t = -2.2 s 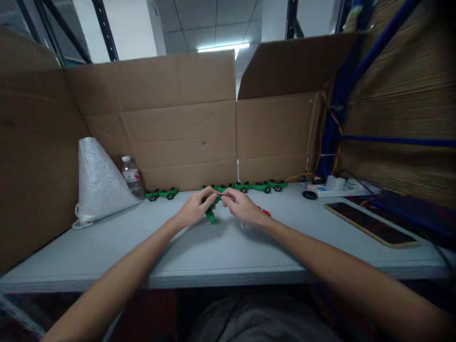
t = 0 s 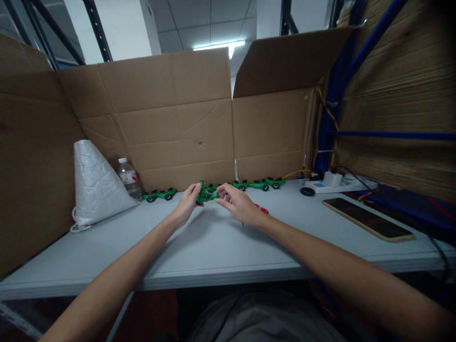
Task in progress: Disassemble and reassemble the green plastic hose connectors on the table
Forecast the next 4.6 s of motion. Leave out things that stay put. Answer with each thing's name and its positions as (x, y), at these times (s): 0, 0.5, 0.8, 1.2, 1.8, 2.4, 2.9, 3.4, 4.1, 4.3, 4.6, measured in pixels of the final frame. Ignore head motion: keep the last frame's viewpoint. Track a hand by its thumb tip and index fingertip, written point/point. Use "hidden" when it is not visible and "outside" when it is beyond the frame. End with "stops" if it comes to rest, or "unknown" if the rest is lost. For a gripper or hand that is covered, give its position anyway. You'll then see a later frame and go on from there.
green toy car: (206, 197) (209, 196) (215, 196) (217, 202) stops
left hand: (204, 183)/(206, 187) (206, 185)/(206, 188) (208, 188)/(208, 192) (212, 198)/(211, 198) (206, 194)/(207, 193) (207, 195)/(207, 197) stops
right hand: (217, 200)/(217, 195) (223, 196)/(221, 195) (229, 193)/(224, 189) (230, 196)/(225, 193) (226, 196)/(226, 191) (227, 194)/(227, 194) (227, 194)/(227, 195) (227, 194)/(227, 195) (227, 194)/(227, 195) (227, 194)/(227, 195) (229, 190)/(229, 191)

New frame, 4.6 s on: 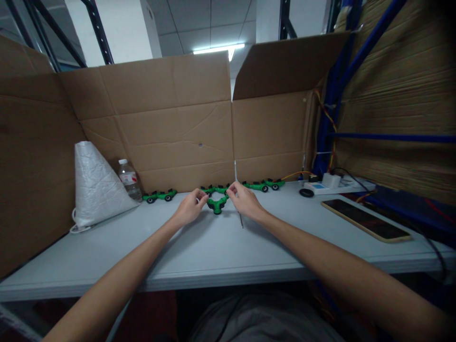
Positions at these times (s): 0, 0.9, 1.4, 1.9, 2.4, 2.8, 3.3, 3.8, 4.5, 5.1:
green toy car: (217, 204) (216, 204) (216, 204) (209, 202) (208, 202) (211, 207) (214, 212) (213, 209) (198, 199) (194, 198)
left hand: (209, 196)/(206, 199) (215, 209)/(210, 200) (215, 208)/(209, 200) (213, 204)/(203, 199) (211, 202)/(206, 198) (213, 200)/(209, 206) (213, 204)/(210, 209) (217, 213)/(219, 209) (198, 204)/(198, 200) (199, 203)/(196, 199)
right hand: (229, 191)/(229, 192) (236, 202)/(235, 202) (234, 202)/(235, 201) (251, 196)/(247, 196) (249, 199)/(245, 199) (235, 193)/(234, 195) (224, 207)/(223, 207) (226, 204)/(227, 204) stops

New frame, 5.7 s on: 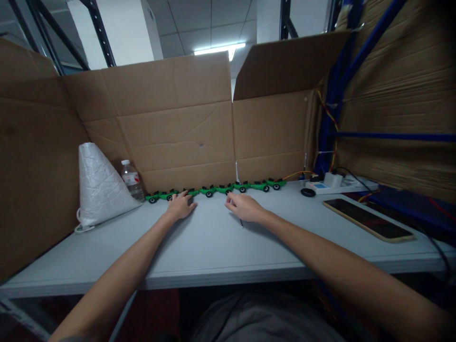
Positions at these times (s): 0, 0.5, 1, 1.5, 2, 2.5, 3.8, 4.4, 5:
left hand: (197, 203)/(193, 196) (200, 204)/(194, 196) (201, 204)/(195, 196) (217, 210)/(214, 197) (214, 207)/(212, 196) (214, 207)/(212, 193) (216, 207)/(215, 193) stops

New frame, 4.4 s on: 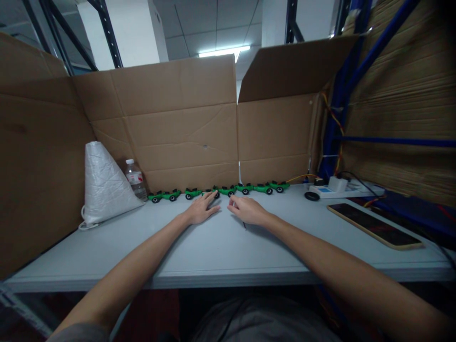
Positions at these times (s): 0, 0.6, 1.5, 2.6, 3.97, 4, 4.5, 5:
green toy car: (212, 193) (211, 194) (213, 193) (214, 204) (224, 215) (224, 215) (227, 220) (229, 223)
purple-handled screwdriver: (244, 224) (244, 224) (244, 224) (244, 224) (238, 197) (239, 196) (235, 189) (233, 192)
left hand: (220, 208)/(218, 192) (222, 210)/(219, 195) (215, 205)/(213, 191) (222, 213)/(216, 199) (229, 221)/(228, 214) (228, 221)/(228, 214) (233, 218)/(232, 218) (237, 221)/(234, 223)
right hand: (229, 207)/(231, 208) (228, 207)/(230, 207) (228, 206)/(230, 206) (229, 206)/(231, 207) (237, 198)/(237, 195) (237, 196)/(237, 193) (232, 185)/(233, 186) (229, 188)/(231, 189)

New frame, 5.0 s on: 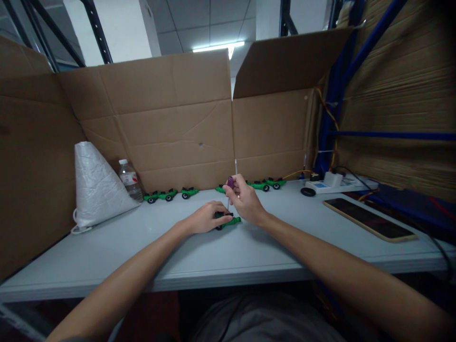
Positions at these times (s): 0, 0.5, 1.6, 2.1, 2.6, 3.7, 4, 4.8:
right hand: (225, 187)/(228, 187) (224, 189)/(227, 189) (222, 188)/(225, 191) (220, 190)/(228, 193) (220, 188)/(221, 197) (219, 190)/(222, 198) (222, 188)/(226, 194) (223, 188)/(227, 191)

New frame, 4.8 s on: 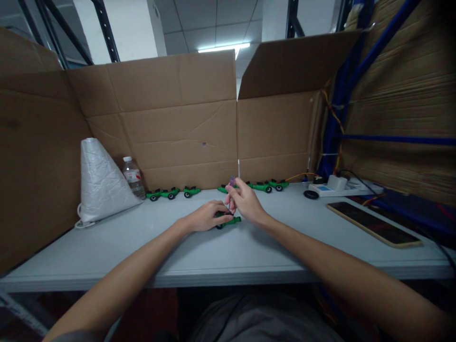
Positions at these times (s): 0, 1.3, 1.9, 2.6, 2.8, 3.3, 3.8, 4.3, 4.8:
right hand: (225, 187)/(229, 191) (223, 188)/(224, 192) (220, 193)/(227, 196) (219, 193)/(227, 196) (222, 189)/(224, 196) (219, 194)/(227, 197) (221, 191)/(224, 197) (222, 191)/(220, 189) (219, 193)/(228, 191)

